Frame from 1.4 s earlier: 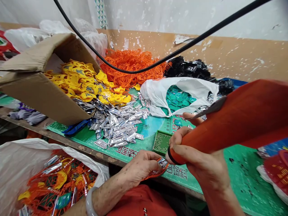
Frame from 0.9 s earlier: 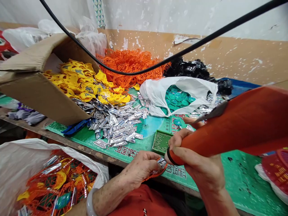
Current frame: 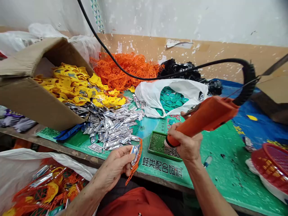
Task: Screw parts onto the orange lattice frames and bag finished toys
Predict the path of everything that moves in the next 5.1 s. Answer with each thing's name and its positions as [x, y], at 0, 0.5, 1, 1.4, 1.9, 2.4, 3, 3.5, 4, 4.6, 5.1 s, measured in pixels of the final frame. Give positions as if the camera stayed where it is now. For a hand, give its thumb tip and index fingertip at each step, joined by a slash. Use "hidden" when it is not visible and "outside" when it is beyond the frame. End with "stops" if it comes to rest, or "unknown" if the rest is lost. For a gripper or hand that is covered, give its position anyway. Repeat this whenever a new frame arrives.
orange electric screwdriver: [200, 120] [196, 120] [196, 120] [195, 121] [211, 116] [198, 120] [196, 123] [194, 128] [194, 134] [218, 115] [255, 93]
orange lattice toy frame with green and silver parts: [136, 158] [142, 156] [142, 154] [140, 153] [142, 155] [143, 158] [144, 158] [144, 158] [143, 158] [145, 143] [133, 154]
left hand: [140, 153]/[140, 155] [148, 156]/[142, 155] [146, 151]/[141, 155] [144, 151]/[142, 152] [144, 153]/[144, 151] [146, 154]/[146, 158] [147, 154]/[146, 158] [147, 154]/[145, 158] [148, 154]/[146, 159] [144, 154]/[147, 154] [129, 138]/[132, 139]
right hand: [169, 129]/[174, 128] [167, 130]/[171, 129] [167, 130]/[170, 130] [166, 131]/[170, 130] [175, 128]/[179, 127] [159, 141]/[169, 113] [155, 143]/[166, 116] [153, 145]/[165, 119] [150, 150]/[156, 146] [181, 122]/[190, 116] [165, 124]/[175, 110]

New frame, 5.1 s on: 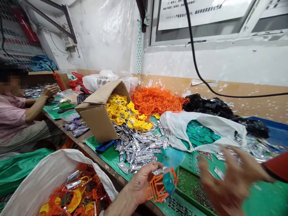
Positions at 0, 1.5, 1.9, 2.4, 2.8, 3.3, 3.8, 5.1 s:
orange lattice toy frame with green and silver parts: [162, 185] [163, 189] [166, 189] [167, 178] [164, 187] [165, 189] [166, 192] outside
yellow plastic toy hood: hidden [165, 167] [168, 172] [190, 186] [198, 194] [199, 197] [197, 196] [177, 195]
left hand: [159, 165]/[161, 167] [160, 188]/[169, 170] [164, 193]/[171, 195] [169, 196]/[189, 183] [176, 208]/[194, 194] [182, 212]/[197, 194] outside/[203, 200] [179, 189]/[177, 200]
right hand: [199, 161]/[211, 149] [169, 172]/[166, 170] [171, 172]/[164, 167] [194, 194]/[186, 170] [217, 203]/[194, 174] [217, 209]/[193, 176] [213, 210]/[192, 178] [177, 189]/[169, 178]

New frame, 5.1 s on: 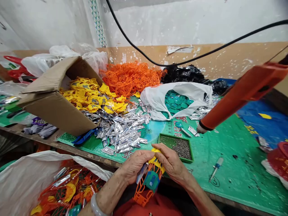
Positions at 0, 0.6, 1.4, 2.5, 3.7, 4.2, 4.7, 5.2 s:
orange electric screwdriver: [238, 96] [238, 96] [258, 97] [202, 119] [205, 120] [230, 120] [222, 123] [222, 127]
left hand: [157, 153]/[157, 162] [161, 166]/[162, 167] [160, 167]/[162, 170] [161, 161]/[163, 166] [160, 160]/[162, 164] [160, 162]/[164, 163] [160, 162]/[163, 163] [162, 163]/[164, 165]
right hand: [156, 154]/[150, 148] [157, 159]/[152, 146] [230, 97]/[265, 83] [178, 125]/[185, 117] [181, 126]/[188, 116] [193, 133]/[201, 114] [184, 133]/[192, 114] [181, 137]/[190, 117]

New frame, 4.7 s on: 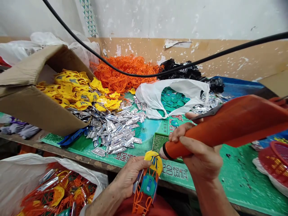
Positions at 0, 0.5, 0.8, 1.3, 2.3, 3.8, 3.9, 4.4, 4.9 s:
orange electric screwdriver: [225, 127] [223, 132] [222, 137] [223, 122] [204, 127] [229, 139] [229, 140] [222, 144] [212, 125]
left hand: [154, 164]/[157, 165] [156, 165]/[158, 167] [156, 166]/[157, 169] [152, 161]/[155, 165] [151, 160]/[153, 164] stops
right hand: [180, 136]/[190, 115] [177, 140]/[187, 117] [175, 144]/[186, 122] [185, 129]/[198, 116] [176, 132]/[184, 127] [180, 147]/[188, 126] [180, 147]/[189, 125] [175, 151]/[185, 128] [182, 132]/[190, 124]

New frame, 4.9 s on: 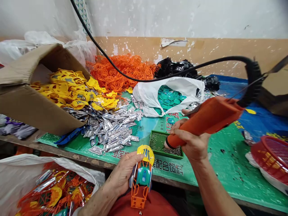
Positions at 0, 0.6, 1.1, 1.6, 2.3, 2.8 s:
orange electric screwdriver: [203, 121] [196, 122] [195, 122] [195, 124] [219, 124] [208, 123]
orange lattice toy frame with green and silver parts: [142, 179] [143, 180] [143, 180] [144, 181] [147, 183] [147, 183]
yellow plastic toy hood: [146, 154] [146, 155] [147, 154] [148, 155] [151, 157] [151, 157]
right hand: [176, 128]/[183, 121] [170, 130]/[176, 125] [170, 130]/[176, 120] [169, 130]/[176, 116] [181, 138]/[191, 116] [171, 136]/[180, 113]

